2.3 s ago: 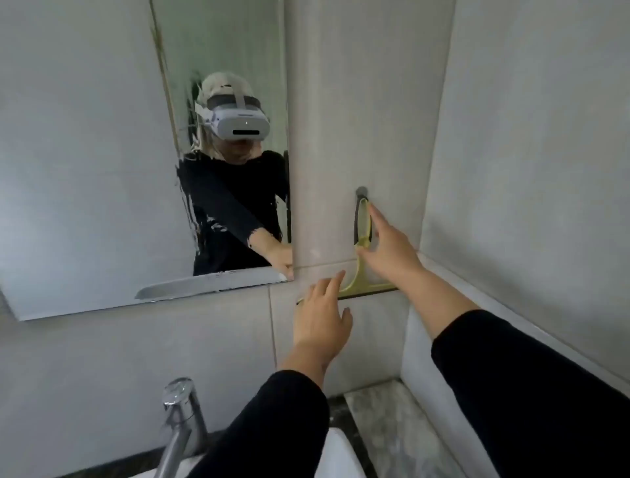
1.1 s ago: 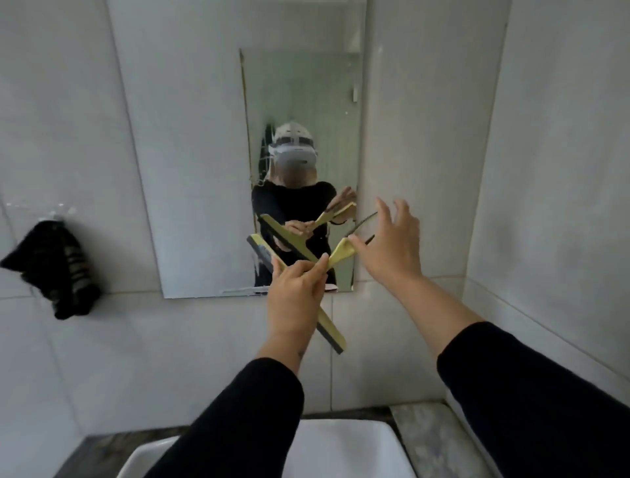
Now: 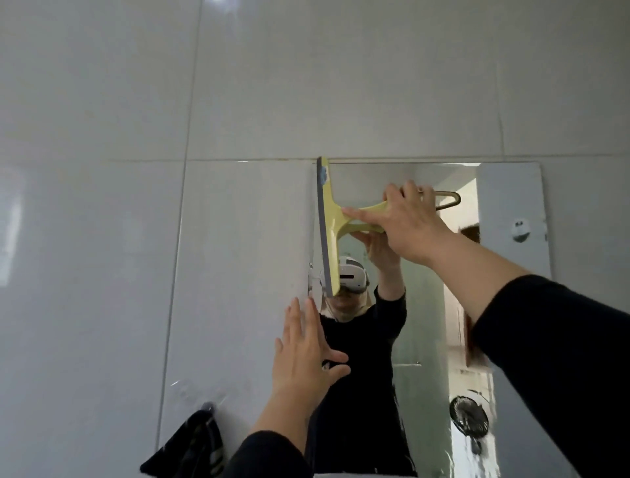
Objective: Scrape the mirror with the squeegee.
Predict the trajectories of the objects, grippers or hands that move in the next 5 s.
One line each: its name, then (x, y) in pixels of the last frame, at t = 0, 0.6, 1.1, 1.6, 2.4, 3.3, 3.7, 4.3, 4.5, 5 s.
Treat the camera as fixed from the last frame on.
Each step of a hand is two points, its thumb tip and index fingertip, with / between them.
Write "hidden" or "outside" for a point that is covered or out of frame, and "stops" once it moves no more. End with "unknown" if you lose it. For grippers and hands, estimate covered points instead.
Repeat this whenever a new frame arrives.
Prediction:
yellow squeegee: (362, 217) (348, 221) (372, 225) (403, 226) (497, 225) (538, 240) (527, 287) (488, 317) (465, 327) (403, 344)
left hand: (348, 360)/(303, 294) (355, 363)/(303, 296) (354, 362)/(302, 294) (398, 360)/(354, 296) (430, 357)/(374, 298) (454, 369)/(403, 298) (457, 369)/(403, 298) (379, 399)/(326, 323) (378, 401)/(326, 324) (346, 407)/(296, 334)
right hand: (380, 214)/(342, 198) (349, 214)/(331, 202) (370, 218)/(356, 208) (402, 223)/(387, 216) (514, 225)/(480, 211) (561, 245)/(537, 216) (532, 287)/(527, 269) (495, 323)/(499, 301) (469, 336)/(472, 317) (400, 349)/(405, 330)

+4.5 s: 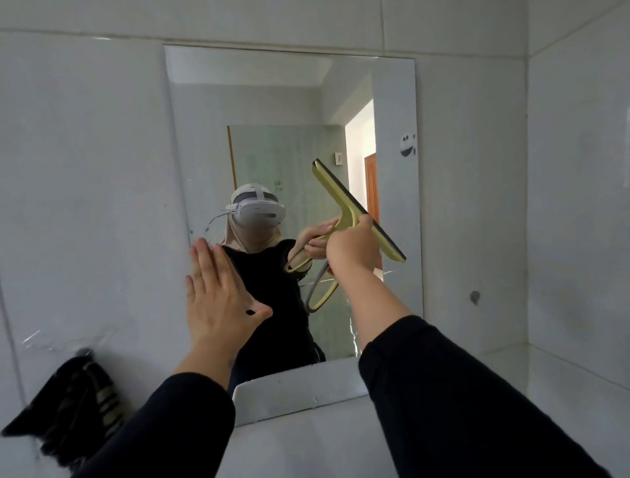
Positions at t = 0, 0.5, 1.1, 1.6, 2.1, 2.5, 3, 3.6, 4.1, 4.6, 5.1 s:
yellow squeegee: (348, 227) (291, 250) (253, 274) (262, 288) (230, 311) (253, 300) (308, 297) (354, 297) (383, 306) (393, 344) (419, 347)
left hand: (274, 307)/(211, 244) (244, 319)/(178, 260) (235, 324)/(174, 267) (235, 348)/(171, 293) (227, 350)/(154, 288) (246, 351)/(181, 292) (281, 352)/(244, 287) (270, 348)/(242, 288) (273, 354)/(243, 289) stops
right hand: (351, 234)/(354, 217) (288, 255)/(294, 237) (252, 278)/(247, 258) (266, 301)/(246, 264) (219, 323)/(203, 301) (249, 304)/(216, 302) (318, 292)/(277, 289) (369, 299)/(329, 290) (387, 311)/(366, 300) (397, 351)/(384, 335) (437, 363)/(425, 337)

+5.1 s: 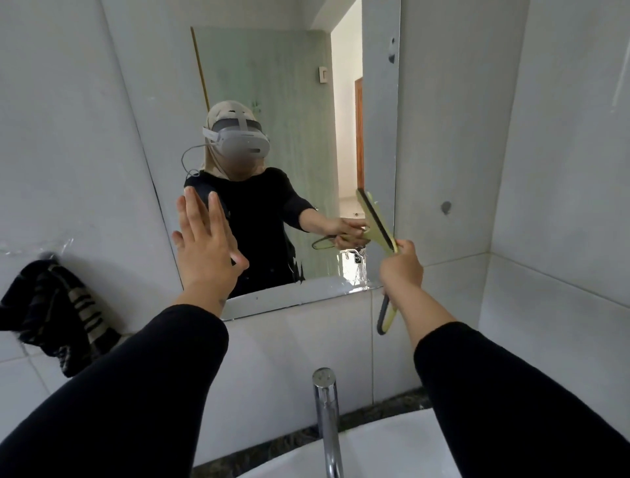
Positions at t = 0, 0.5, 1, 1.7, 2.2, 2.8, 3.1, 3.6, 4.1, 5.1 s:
yellow squeegee: (387, 251) (352, 267) (290, 286) (224, 317) (234, 328) (267, 346) (242, 325) (268, 308) (364, 296) (487, 257)
left hand: (243, 259)/(210, 194) (241, 253)/(210, 194) (194, 294)/(151, 233) (190, 315)/(147, 244) (198, 311)/(167, 255) (212, 319)/(167, 261) (209, 339)/(153, 275) (225, 333)/(165, 279) (273, 325)/(223, 278) (406, 264)/(414, 252)
right hand: (401, 264)/(393, 243) (362, 278)/(361, 258) (305, 296)/(304, 269) (241, 325)/(237, 289) (250, 345)/(241, 308) (286, 341)/(263, 309) (257, 321)/(222, 293) (278, 301)/(240, 290) (358, 290)/(329, 276) (457, 255)/(434, 247)

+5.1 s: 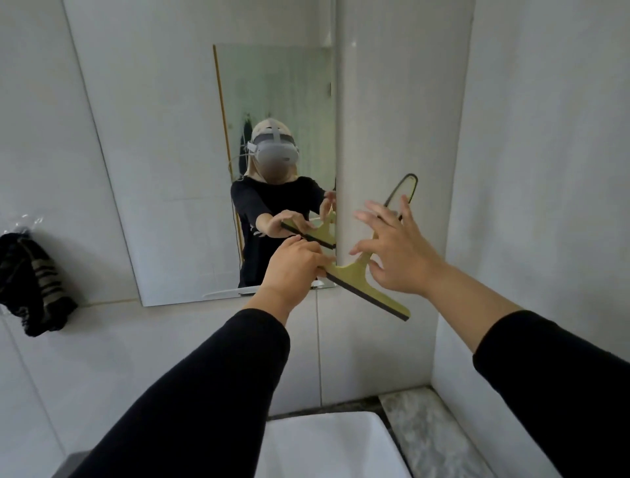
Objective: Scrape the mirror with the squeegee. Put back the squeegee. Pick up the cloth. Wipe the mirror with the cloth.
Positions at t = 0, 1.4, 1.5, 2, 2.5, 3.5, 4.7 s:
yellow squeegee: (366, 256) (389, 266) (387, 278) (374, 276) hidden hidden hidden
black striped cloth: (31, 282) (31, 282) (31, 282) (31, 282) (36, 283) (76, 93) (126, 33)
left hand: (327, 264)/(338, 253) (367, 308)/(367, 293) (353, 303)/(356, 294) (143, 282)/(156, 273) outside outside (80, 76)/(31, 38)
right hand: (369, 258)/(350, 248) (379, 250)/(395, 215) (375, 257)/(378, 221) (191, 265)/(186, 254) (8, 257)/outside (17, 36)/outside (53, 20)/outside

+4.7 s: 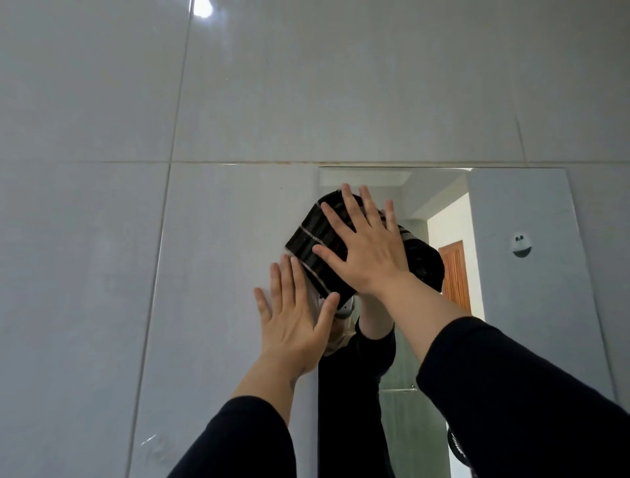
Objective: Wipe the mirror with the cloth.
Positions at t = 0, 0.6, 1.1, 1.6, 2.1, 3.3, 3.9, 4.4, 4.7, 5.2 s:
black striped cloth: (356, 244) (397, 223) (435, 225) (527, 212) (554, 267) (468, 297) (589, 342) (490, 354) (391, 354) (410, 420)
left hand: (330, 292)/(289, 255) (336, 296)/(294, 258) (405, 321)/(342, 263) (406, 328)/(344, 266) (406, 323)/(345, 264) (371, 373)/(308, 325) (381, 372)/(312, 325) (358, 384)/(310, 333) (334, 416)/(292, 360) (350, 457)/(308, 390)
right hand: (317, 243)/(326, 199) (366, 208)/(368, 174) (396, 212)/(405, 176) (494, 195)/(506, 165) (530, 240)/(551, 217) (421, 287)/(418, 249) (554, 312)/(568, 282) (450, 323)/(465, 287) (351, 336)/(359, 294) (362, 404)/(357, 357)

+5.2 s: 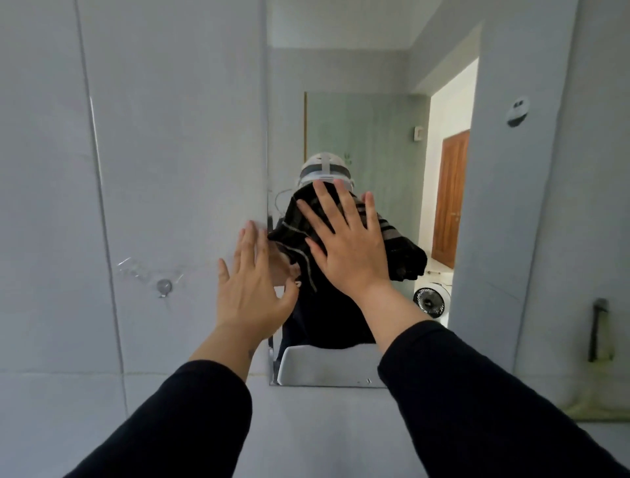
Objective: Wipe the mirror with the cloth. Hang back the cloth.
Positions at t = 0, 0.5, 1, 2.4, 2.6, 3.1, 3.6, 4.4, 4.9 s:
black striped cloth: (343, 241) (495, 259) (436, 293) (490, 368) (462, 372) (329, 365) (263, 381) (170, 331) (162, 349)
left hand: (293, 274)/(259, 225) (321, 275)/(264, 232) (322, 275)/(268, 232) (322, 344)/(271, 303) (322, 343)/(270, 303) (267, 361)/(263, 332) (195, 379)/(214, 366) (137, 310)/(148, 278) (136, 376)/(135, 320)
right hand: (308, 237)/(306, 197) (474, 244)/(491, 209) (413, 277)/(431, 245) (482, 354)/(506, 328) (447, 356)/(471, 329) (293, 366)/(292, 328) (257, 357)/(240, 343) (173, 284)/(166, 270) (185, 346)/(174, 312)

